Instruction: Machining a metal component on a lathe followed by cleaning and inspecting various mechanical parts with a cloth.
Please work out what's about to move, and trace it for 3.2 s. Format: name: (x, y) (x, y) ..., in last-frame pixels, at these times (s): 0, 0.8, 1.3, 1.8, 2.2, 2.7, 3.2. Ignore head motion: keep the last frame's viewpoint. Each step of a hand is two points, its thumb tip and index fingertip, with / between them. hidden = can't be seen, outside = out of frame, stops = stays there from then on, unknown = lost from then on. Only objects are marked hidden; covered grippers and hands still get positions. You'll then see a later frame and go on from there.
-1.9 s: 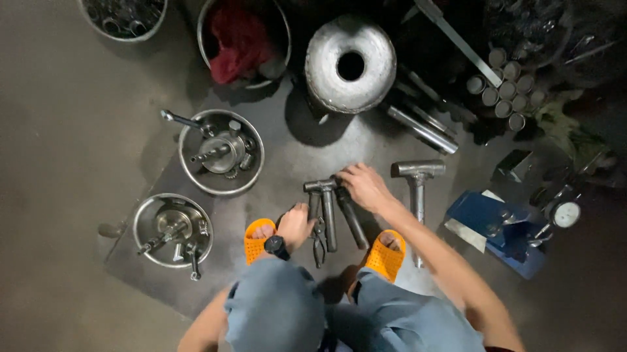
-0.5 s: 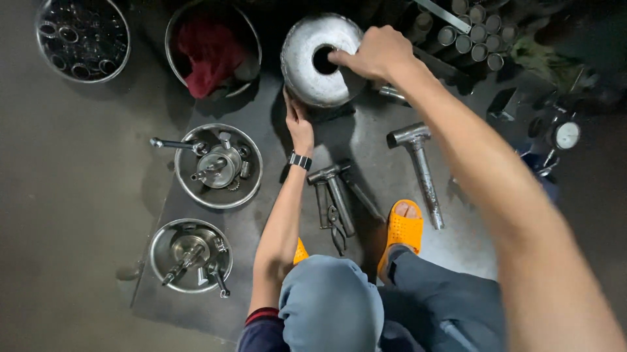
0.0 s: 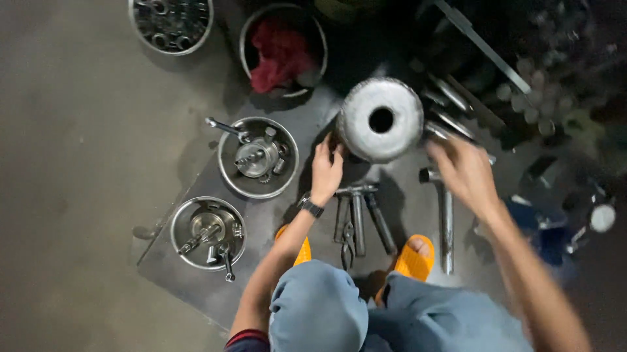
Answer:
red cloth: (277, 54) (241, 26) (242, 198) (291, 189) (240, 222) (275, 206) (249, 215)
dark gray rag: (306, 76) (306, 76) (286, 72) (375, 103) (403, 153) (416, 133) (332, 47)
left hand: (340, 148)/(331, 132) (225, 38)/(212, 23) (227, 213)/(209, 201) (280, 205)/(264, 190) (234, 238)/(221, 234) (266, 217)/(244, 191) (242, 212)/(220, 195)
right hand: (432, 148)/(437, 157) (336, 70)/(336, 45) (283, 52)/(295, 46) (375, 119)/(393, 81) (419, 164)/(401, 153) (435, 135)/(424, 118) (299, 18)/(306, 3)

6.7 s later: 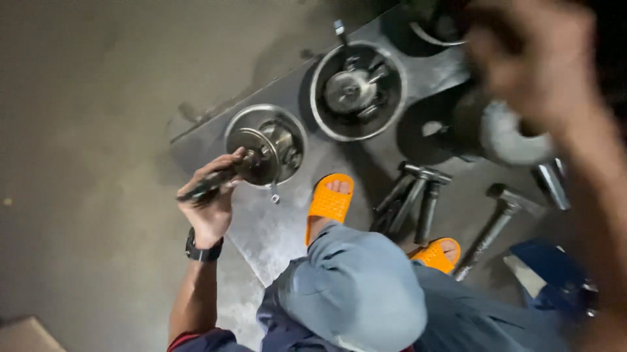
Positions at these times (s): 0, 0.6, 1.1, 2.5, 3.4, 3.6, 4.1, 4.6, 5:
crankshaft half with round web: (250, 161) (621, 240) outside (612, 180) (582, 161) (584, 159) (576, 173) stops
small dark steel punch: hidden hidden hidden hidden hidden hidden (412, 222) (387, 199) (436, 191)
left hand: (243, 179)/(236, 165) (603, 249)/outside (459, 138)/(465, 122) (407, 133)/(405, 119) (514, 185)/(544, 125) (515, 182)/(547, 121) (420, 225)/(426, 211) (371, 201)/(392, 199) (436, 194)/(444, 193)
right hand: (467, 65)/(462, 32) (609, 250)/(555, 204) outside (551, 199)/(606, 166) (568, 216)/(569, 221) (550, 216)/(543, 224) (411, 223)/(412, 218) (539, 142)/(565, 131) (559, 128)/(584, 107)

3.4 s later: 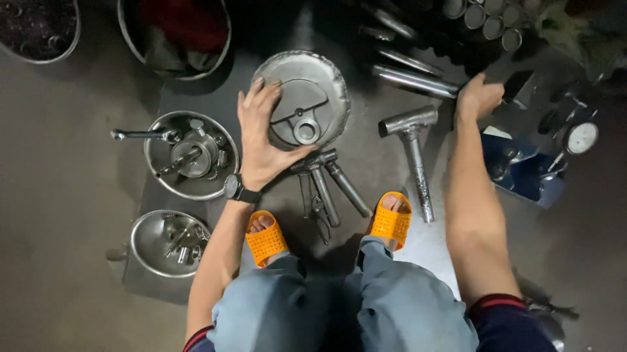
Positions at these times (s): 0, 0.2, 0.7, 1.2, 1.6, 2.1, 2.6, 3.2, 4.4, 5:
small dark steel punch: hidden hidden (322, 211) (279, 212) (271, 197) (289, 108) (290, 106) (293, 107) (293, 107) (294, 121)
short flat steel bar: hidden hidden hidden hidden hidden (384, 178) (349, 214) (351, 211) (351, 213) (361, 171)
left hand: (320, 146)/(281, 90) (317, 144)/(274, 88) (317, 216)/(316, 199) (265, 226)/(286, 207) (275, 199)/(278, 194) (294, 118)/(290, 110) (299, 116)/(294, 111) (301, 118)/(294, 111) (302, 118)/(295, 111) (304, 125)/(297, 119)
right hand: (484, 81)/(490, 84) (459, 99)/(464, 107) (331, 208)/(330, 202) (363, 64)/(368, 41) (372, 37)/(370, 6) (387, 183)/(386, 171) (342, 224)/(343, 221) (344, 222)/(345, 216) (344, 223)/(344, 218) (348, 179)/(350, 169)

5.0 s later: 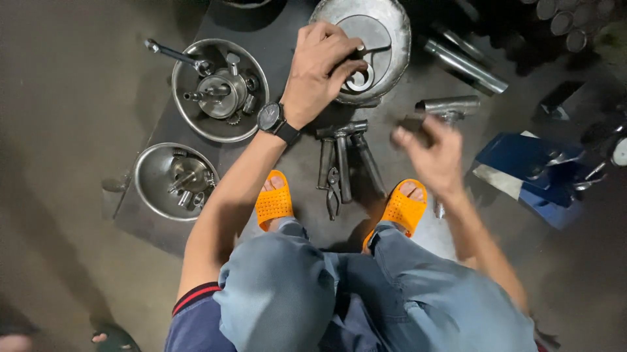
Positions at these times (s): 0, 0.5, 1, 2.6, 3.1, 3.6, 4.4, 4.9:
small dark steel punch: (358, 52) (326, 122) (306, 168) (302, 157) (300, 162) (288, 162) (285, 159) (411, 127)
short flat steel bar: (409, 127) (363, 35) (407, 129) (407, 141) stops
left hand: (366, 60)/(362, 49) (344, 59)/(349, 61) (325, 169)/(320, 166) (314, 158)/(313, 156) (313, 162)/(310, 163) (304, 163)/(304, 162) (296, 154)/(295, 155) (367, 119)/(357, 28)
right hand: (395, 133)/(396, 124) (343, 47)/(358, 29) (400, 133)/(411, 141) unknown

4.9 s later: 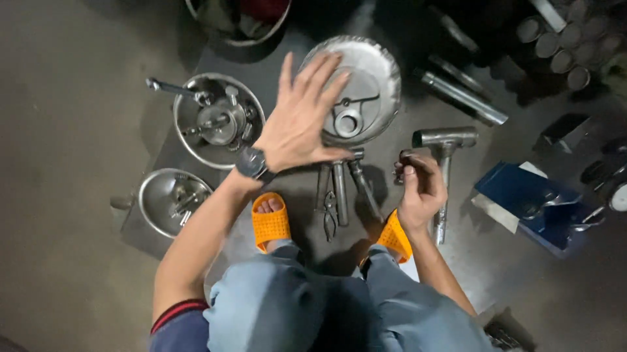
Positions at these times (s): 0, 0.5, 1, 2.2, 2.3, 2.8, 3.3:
small dark steel punch: (404, 166) (380, 182) (381, 182) hidden hidden (387, 201) hidden
left hand: (357, 159)/(345, 72) (362, 138)/(340, 53) (366, 147)/(339, 63) (190, 226)/(181, 233) (175, 227)/(177, 233) (179, 238)/(180, 245) (316, 231)/(331, 229)
right hand: (411, 167)/(409, 162) (383, 182)/(380, 181) (383, 183)/(381, 180) (475, 211)/(475, 205) (455, 202)/(458, 206) (388, 201)/(388, 196) (330, 247)/(326, 218)

